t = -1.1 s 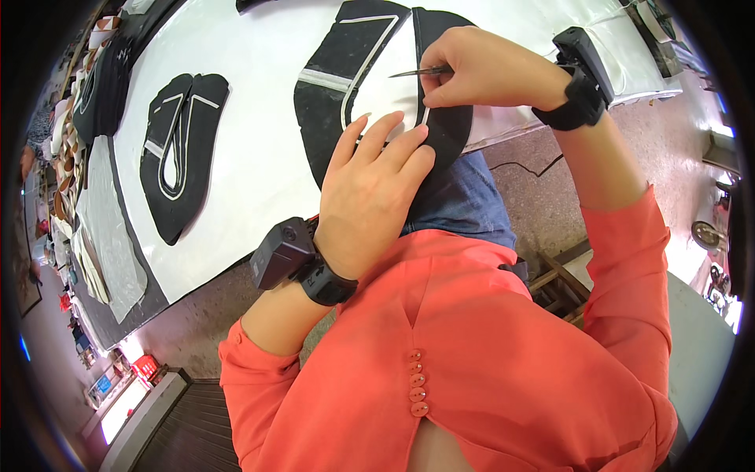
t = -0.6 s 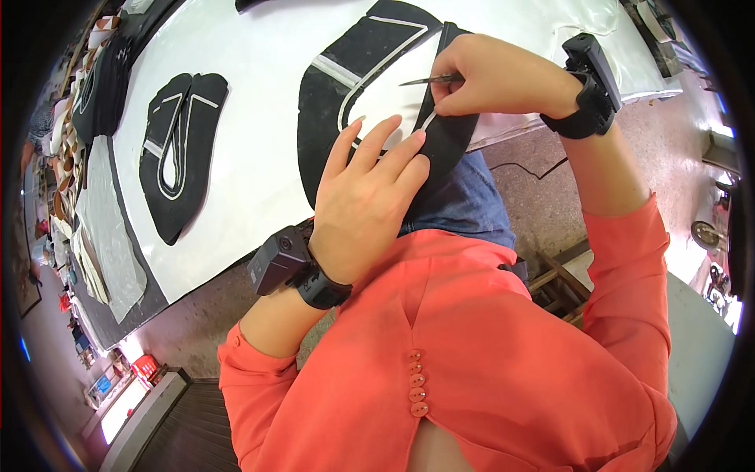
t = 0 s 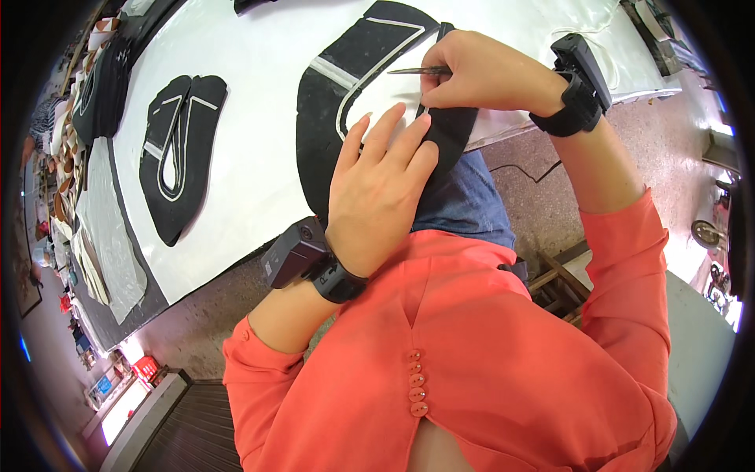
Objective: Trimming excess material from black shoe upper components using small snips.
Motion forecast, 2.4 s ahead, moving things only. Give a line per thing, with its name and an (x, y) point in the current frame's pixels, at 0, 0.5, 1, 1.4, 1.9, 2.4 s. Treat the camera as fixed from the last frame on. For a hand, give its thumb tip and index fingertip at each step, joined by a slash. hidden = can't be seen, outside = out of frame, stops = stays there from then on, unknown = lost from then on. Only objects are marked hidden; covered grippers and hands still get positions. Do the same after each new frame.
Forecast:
small metal snips: (426, 71) (442, 46) (450, 59) (449, 53) (462, 46) (458, 31)
left hand: (405, 165)/(425, 149) (406, 164)/(427, 148) (399, 165)/(422, 151) (400, 155)/(422, 142) (425, 131)/(438, 122) (427, 107)/(444, 98)
right hand: (433, 95)/(448, 89) (438, 78)/(453, 73) (452, 88)/(465, 83) (445, 81)/(461, 77) (459, 73)/(470, 70) (455, 59)/(465, 59)

